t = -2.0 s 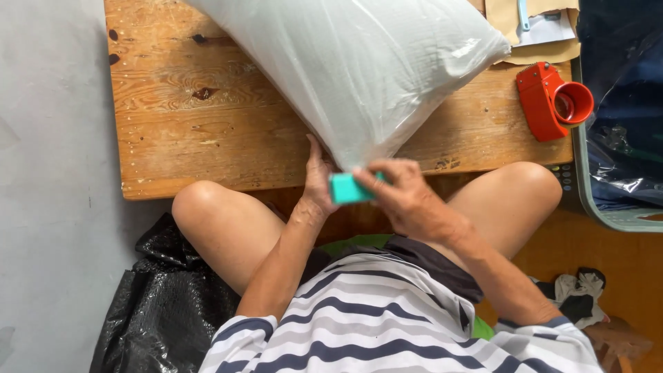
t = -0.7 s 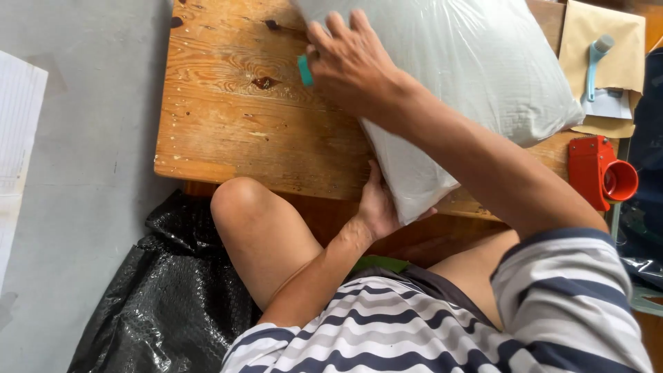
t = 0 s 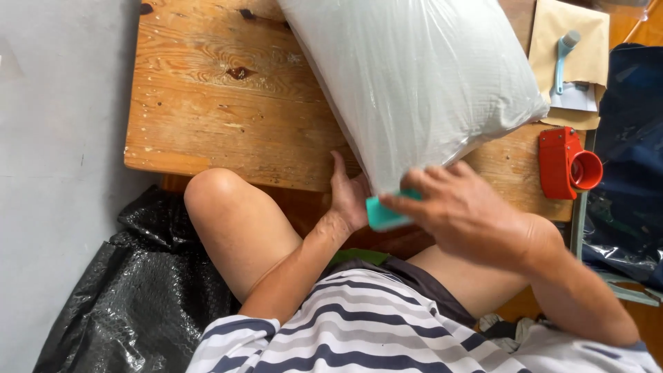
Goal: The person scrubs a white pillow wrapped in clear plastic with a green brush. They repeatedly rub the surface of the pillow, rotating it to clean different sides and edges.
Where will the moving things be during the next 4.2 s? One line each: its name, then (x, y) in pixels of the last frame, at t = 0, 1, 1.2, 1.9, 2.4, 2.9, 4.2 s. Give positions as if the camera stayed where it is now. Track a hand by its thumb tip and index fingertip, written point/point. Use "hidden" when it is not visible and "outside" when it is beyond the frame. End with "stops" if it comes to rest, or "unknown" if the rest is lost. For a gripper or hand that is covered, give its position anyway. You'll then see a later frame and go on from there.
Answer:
white pillow wrapped in clear plastic: (406, 50) (401, 45) (397, 55) (424, 41) (422, 41) (394, 56) (405, 52)
green scrub brush: (394, 209) outside outside (425, 177) (480, 137) (484, 134) (413, 118)
left hand: (331, 149)/(389, 157) (336, 146)/(391, 156) (338, 149)/(390, 155) (359, 154)/(405, 150) (405, 166)/(399, 161) (329, 157)/(286, 105) (336, 166)/(310, 141)
right hand: (423, 213)/(389, 204) (452, 38)/(424, 33) (447, 4)/outside (417, 198)/(441, 166) (465, 148)/(501, 129) (487, 144)/(474, 141) (425, 139)/(408, 116)

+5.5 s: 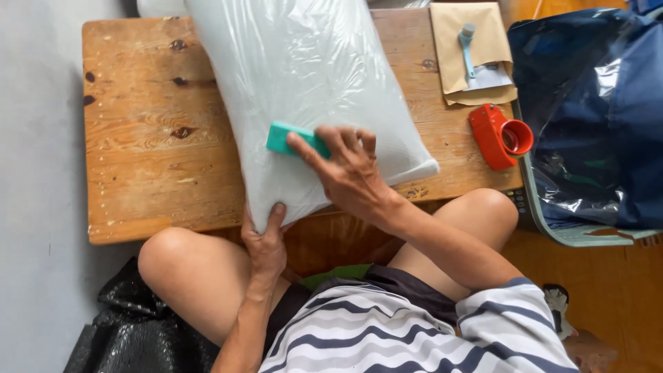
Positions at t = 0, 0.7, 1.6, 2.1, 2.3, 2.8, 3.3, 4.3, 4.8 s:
white pillow wrapped in clear plastic: (298, 88) (299, 83) (310, 74) (308, 66) (312, 65) (286, 92) (283, 99) (297, 86) (307, 83)
green scrub brush: (296, 141) (314, 240) (304, 205) (234, 94) (283, 179) (313, 26) (355, 61) (336, 134) (407, 50)
left hand: (280, 203)/(259, 185) (221, 186)/(223, 165) (249, 166)/(275, 150) (207, 180)/(247, 143) (211, 170)/(238, 135) (217, 152)/(239, 131) (212, 141)/(237, 132) (270, 157)/(291, 152) (273, 164)/(288, 153)
right hand: (314, 158)/(291, 136) (325, 230)/(314, 233) (328, 203)/(303, 197) (252, 95)/(247, 84) (297, 182)/(288, 177) (317, 37)/(313, 16) (354, 75)/(363, 41) (342, 150)/(346, 121) (398, 70)/(407, 47)

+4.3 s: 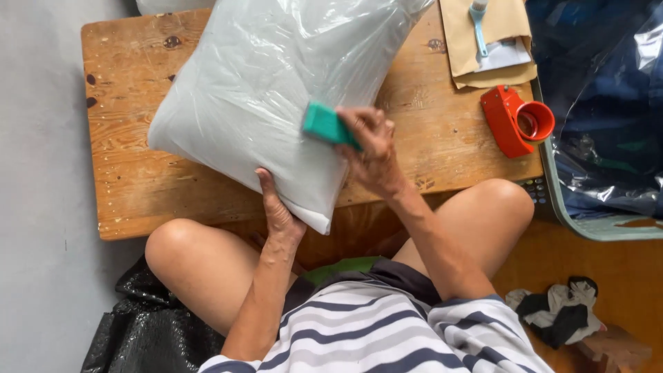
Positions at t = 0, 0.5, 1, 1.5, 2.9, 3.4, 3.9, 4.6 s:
white pillow wrapped in clear plastic: (285, 78) (295, 73) (309, 62) (292, 67) (276, 91) (261, 76) (269, 88) (275, 95)
green scrub brush: (331, 125) (409, 29) (343, 208) (317, 154) (344, 18) (251, 209) (283, 216) (278, 211)
left hand: (258, 155)/(285, 146) (262, 161)/(282, 148) (270, 162)/(287, 144) (264, 161)/(287, 150) (234, 176)/(273, 159) (231, 187)/(259, 159) (216, 203)/(257, 164) (220, 184)/(269, 163)
right hand: (339, 142)/(341, 111) (400, 52)/(408, 26) (353, 217)/(348, 189) (328, 172)/(317, 142) (355, 41)/outside (286, 209)/(238, 213) (304, 222)/(283, 220) (303, 216)/(272, 205)

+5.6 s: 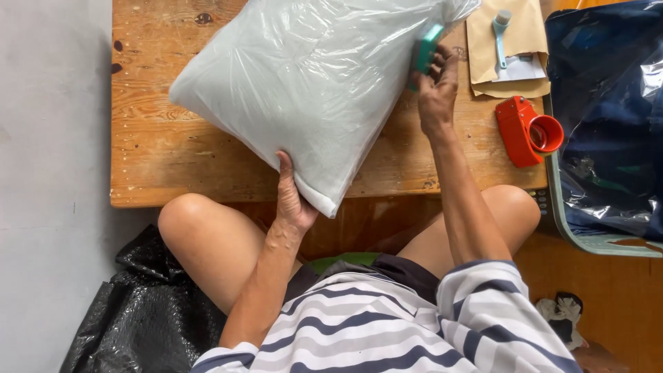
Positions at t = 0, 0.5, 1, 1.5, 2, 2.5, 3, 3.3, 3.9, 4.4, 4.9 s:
white pillow wrapped in clear plastic: (316, 67) (318, 62) (326, 58) (310, 57) (291, 55) (304, 53) (284, 49) (298, 54) (290, 63) (303, 73) (295, 66)
green scrub brush: (426, 52) (348, 235) (413, 141) outside (254, 63) (278, 171) (267, 158) (204, 69) (326, 247) (232, 66) (307, 224)
left hand: (278, 156)/(305, 135) (210, 115)/(185, 135) (253, 146)/(231, 150) (292, 168)/(291, 148) (312, 175)/(287, 141) (324, 182)/(300, 149) (313, 176)/(299, 153) (309, 181)/(285, 146) (207, 174)/(277, 143) (251, 157)/(307, 156) (250, 154)/(309, 150)
right hand: (420, 72)/(433, 47) (353, 257)/(349, 220) (415, 155)/(423, 129) (362, 1)/outside (285, 67)/(245, 47) (314, 161)/(281, 168) (280, 143)/(277, 153) (225, 64)/(235, 73) (352, 244)/(323, 233) (266, 64)/(239, 59) (326, 215)/(295, 204)

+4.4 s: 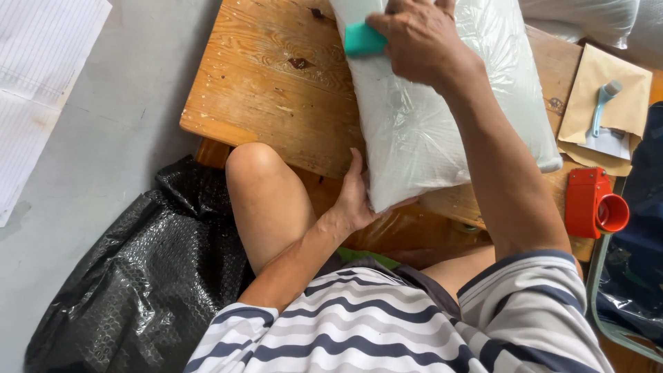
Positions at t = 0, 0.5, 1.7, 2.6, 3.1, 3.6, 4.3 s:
white pillow wrapped in clear plastic: (440, 73) (438, 63) (437, 67) (458, 57) (455, 58) (461, 68) (461, 83)
green scrub brush: (368, 38) (389, 218) outside (465, 133) (541, 143) (476, 177) (422, 197)
left hand: (355, 134)/(397, 151) (358, 131)/(404, 147) (370, 143)/(398, 150) (401, 157)/(401, 156) (396, 163)/(395, 160) (402, 157)/(410, 164) (393, 156)/(411, 162)
right hand: (401, 49)/(378, 34) (410, 217)/(384, 195) outside/(489, 3) (463, 155)/(466, 126) (533, 155)/(559, 138) (466, 190)/(502, 171) (423, 214)/(435, 183)

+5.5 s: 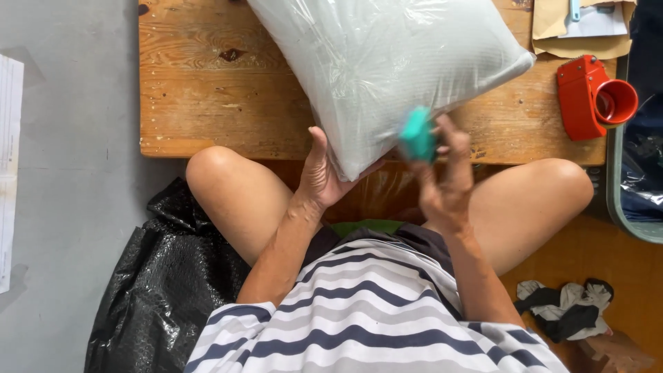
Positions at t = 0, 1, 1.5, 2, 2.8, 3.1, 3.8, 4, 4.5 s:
white pillow wrapped in clear plastic: (378, 31) (371, 14) (357, 15) (315, 13) (316, 16) (336, 52) (340, 42) (338, 41) (327, 44)
green scrub brush: (418, 137) (559, 51) (481, 74) (430, 73) outside (520, 49) (358, 71) (364, 66) (380, 101)
left hand: (305, 120)/(358, 109) (351, 134)/(344, 126) (276, 115)/(281, 119) (295, 106)/(220, 89) (283, 121)/(249, 97) (277, 150)/(218, 120) (324, 127)/(250, 62) (324, 131)/(251, 68) (330, 139)/(258, 82)
right hand: (412, 159)/(433, 126) (537, 67)/(564, 51) (475, 97)/(481, 76) (416, 100)/(447, 60) outside (492, 62)/(539, 36) (374, 92)/(389, 62) (376, 90)/(365, 61) (386, 109)/(381, 98)

